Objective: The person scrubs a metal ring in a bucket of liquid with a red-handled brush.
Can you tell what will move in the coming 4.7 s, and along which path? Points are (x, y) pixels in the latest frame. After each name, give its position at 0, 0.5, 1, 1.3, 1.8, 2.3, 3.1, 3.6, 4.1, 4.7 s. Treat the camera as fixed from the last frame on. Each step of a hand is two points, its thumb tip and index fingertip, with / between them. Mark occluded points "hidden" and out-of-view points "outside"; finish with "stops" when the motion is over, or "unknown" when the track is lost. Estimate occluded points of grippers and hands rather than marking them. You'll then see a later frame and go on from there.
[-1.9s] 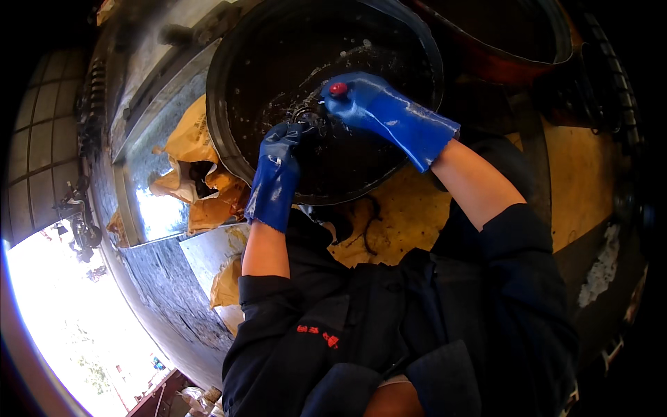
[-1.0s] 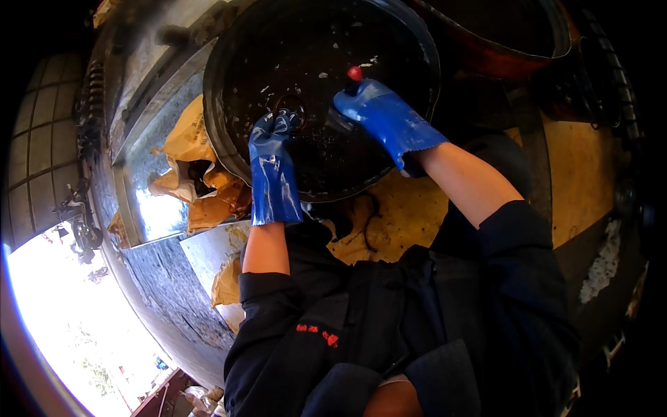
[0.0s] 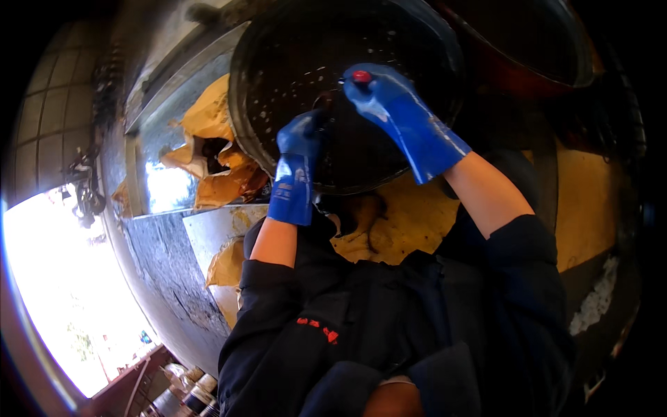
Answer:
red-handled brush: (359, 80) (363, 71) (388, 45) (385, 32) (387, 36) (382, 65) (350, 116) (387, 85) (368, 78) (349, 96)
dark metal ring: (324, 107) (181, 156) hidden hidden hidden hidden hidden hidden hidden hidden
dark metal ring: hidden hidden hidden hidden hidden (329, 120) (330, 111) (323, 107) (327, 102) (316, 98)
left hand: (323, 122)/(326, 115) (196, 153)/(186, 149) (363, 127)/(350, 99) (376, 135)/(369, 118) (375, 149)/(367, 136) (320, 120)/(323, 115) (320, 102)/(331, 111) (314, 108)/(320, 106) (319, 110)/(322, 103) (314, 105)/(311, 100)
right hand: (351, 87)/(357, 90) (360, 80)/(360, 89) (374, 50)/(380, 62) (379, 43)/(378, 50) (381, 45)/(382, 54) (373, 80)/(373, 84) (359, 117)/(367, 110) (376, 92)/(381, 95) (353, 88)/(357, 92) (339, 103)/(349, 112)

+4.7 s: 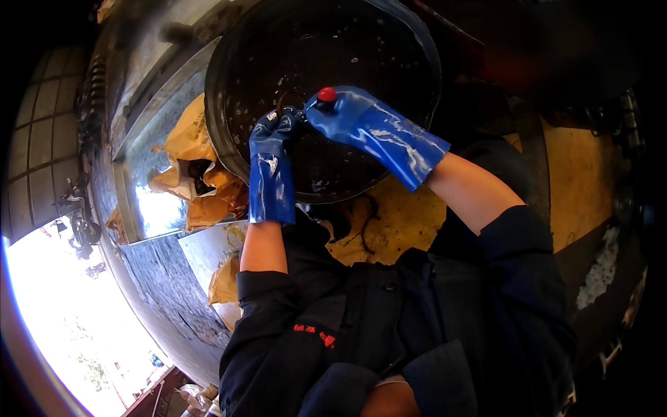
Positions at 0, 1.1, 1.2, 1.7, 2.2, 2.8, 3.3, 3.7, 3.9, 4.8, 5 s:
red-handled brush: (324, 102) (373, 55) (359, 47) (363, 36) (361, 38) (357, 61) (320, 99) (318, 97) (337, 86) (336, 109) (358, 81)
dark metal ring: hidden hidden hidden hidden hidden (310, 127) (310, 129) (306, 125) (294, 113) (325, 127) (309, 116)
left hand: (291, 115)/(287, 111) (247, 128)/(237, 117) (322, 124)/(309, 104) (375, 151)/(359, 133) (348, 167)/(349, 152) (302, 129)/(303, 121) (304, 130)/(304, 122) (303, 126)/(303, 118) (290, 118)/(285, 110) (317, 129)/(317, 124) (301, 117)/(307, 118)
right hand: (315, 111)/(327, 118) (345, 69)/(352, 83) (347, 58)/(353, 72) (356, 49)/(358, 59) (355, 54)/(360, 63) (346, 77)/(348, 85) (319, 105)/(319, 105) (311, 101)/(314, 99) (326, 98)/(331, 107) (342, 119)/(342, 110) (339, 88)/(342, 86)

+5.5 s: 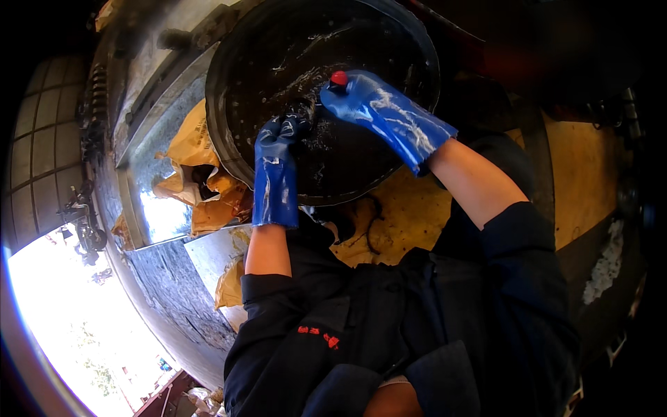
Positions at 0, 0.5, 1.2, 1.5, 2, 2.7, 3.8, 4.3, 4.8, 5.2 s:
red-handled brush: (337, 85) (344, 85) (324, 94) (333, 86) (350, 55) (347, 43) (341, 72) (341, 81) (350, 89) (340, 101)
dark metal ring: (299, 117) (289, 111) (295, 122) (197, 154) hidden hidden hidden hidden hidden hidden
dark metal ring: hidden hidden hidden hidden hidden hidden (312, 135) (300, 128) (289, 116) (313, 116)
left hand: (292, 120)/(296, 117) (284, 118)/(287, 114) (287, 132)/(290, 119) (205, 169)/(202, 163) (277, 129)/(262, 113) (354, 161)/(344, 153) (301, 139)/(302, 135) (291, 133)/(290, 124) (276, 122)/(277, 117) (292, 119)/(300, 118)
right hand: (326, 97)/(332, 99) (330, 93)/(337, 105) (315, 103)/(322, 104) (323, 94)/(332, 96) (335, 64)/(345, 78) (339, 55)/(347, 66) (333, 86)/(342, 94) (332, 96)/(340, 106) (335, 99)/(338, 97) (327, 118)/(337, 118)

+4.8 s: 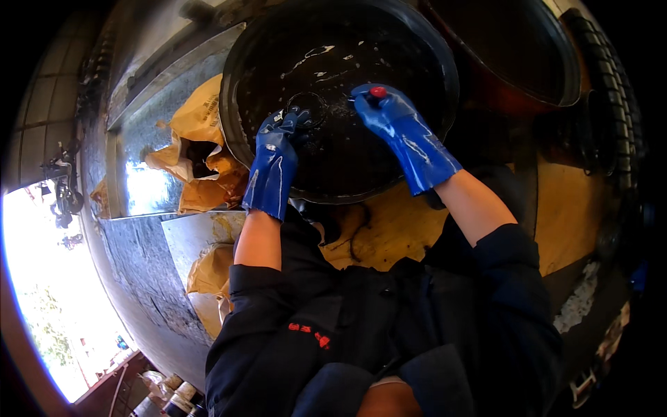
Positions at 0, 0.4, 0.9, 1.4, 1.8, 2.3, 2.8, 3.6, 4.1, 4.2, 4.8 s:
red-handled brush: (373, 97) (362, 106) (376, 109) (359, 114) (354, 113) (360, 104) (362, 103) (351, 101) (370, 96) (374, 89) (371, 101)
dark metal ring: (306, 111) (331, 115) (319, 119) (327, 124) (327, 125) (316, 118) (324, 102) (317, 127) (314, 114) stops
left hand: (293, 114)/(294, 109) (312, 113)/(318, 115) (310, 119)/(313, 117) (318, 123)/(319, 122) (319, 123)/(321, 122) (311, 121)/(310, 117) (309, 112)/(313, 102) (306, 125)/(313, 120) (301, 113)/(307, 108) stops
right hand: (358, 103)/(360, 102) (347, 119)/(355, 122) (370, 111)/(371, 107) (348, 111)/(340, 103) (348, 113)/(342, 105) (346, 109)/(349, 118) (342, 111)/(353, 121) (337, 111)/(335, 103) (357, 103)/(364, 114) (358, 91)/(360, 102) (360, 106)/(365, 117)

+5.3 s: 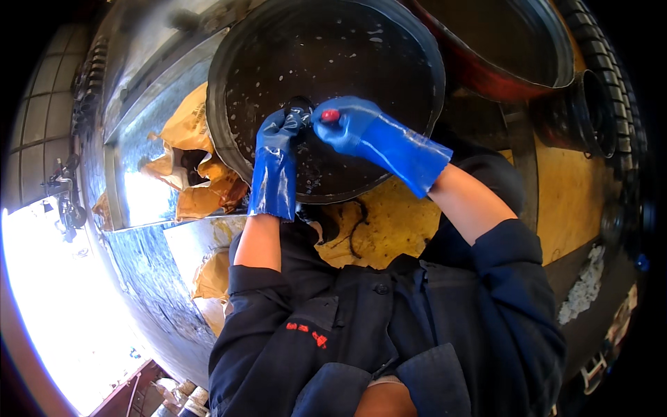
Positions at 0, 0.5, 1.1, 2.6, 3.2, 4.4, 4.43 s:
red-handled brush: (326, 117) (355, 82) (365, 64) (359, 58) (349, 84) (362, 91) (362, 89)
left hand: (296, 111)/(298, 108) (255, 130)/(254, 124) (299, 125)/(289, 107) (330, 161)/(330, 151) (326, 163)/(326, 154) (280, 112)/(286, 109) (279, 112)/(286, 109)
right hand: (319, 128)/(321, 125) (342, 88)/(346, 86) (347, 69)/(352, 75) (353, 68)/(357, 78) (350, 102)/(354, 101) (339, 102)/(345, 108) (337, 102)/(343, 108)

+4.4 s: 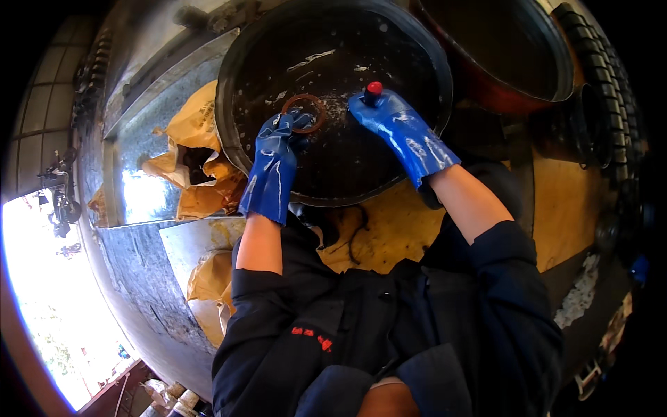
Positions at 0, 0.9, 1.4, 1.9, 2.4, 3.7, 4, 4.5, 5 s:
red-handled brush: (371, 96) (376, 103) (360, 96) (367, 103) (371, 94) (392, 60) (436, 33) (434, 25) (422, 31)
copper-brown metal ring: (303, 114) (310, 123) (314, 122) (300, 118) (317, 106) hidden hidden hidden hidden
left hand: (288, 115)/(294, 113) (301, 122)/(303, 120) (311, 125)/(312, 117) (293, 118)/(295, 113) (313, 119)/(316, 114) (279, 119)/(269, 106) (370, 94)/(338, 72) (404, 80)/(393, 75) (395, 133)/(397, 110)
right hand: (347, 107)/(352, 114) (362, 108)/(366, 107) (344, 103)/(346, 110) (354, 110)/(358, 120) (351, 98)/(352, 100) (370, 65)/(374, 77) (404, 32)/(401, 40) (444, 29)/(438, 36) (428, 26)/(421, 32)

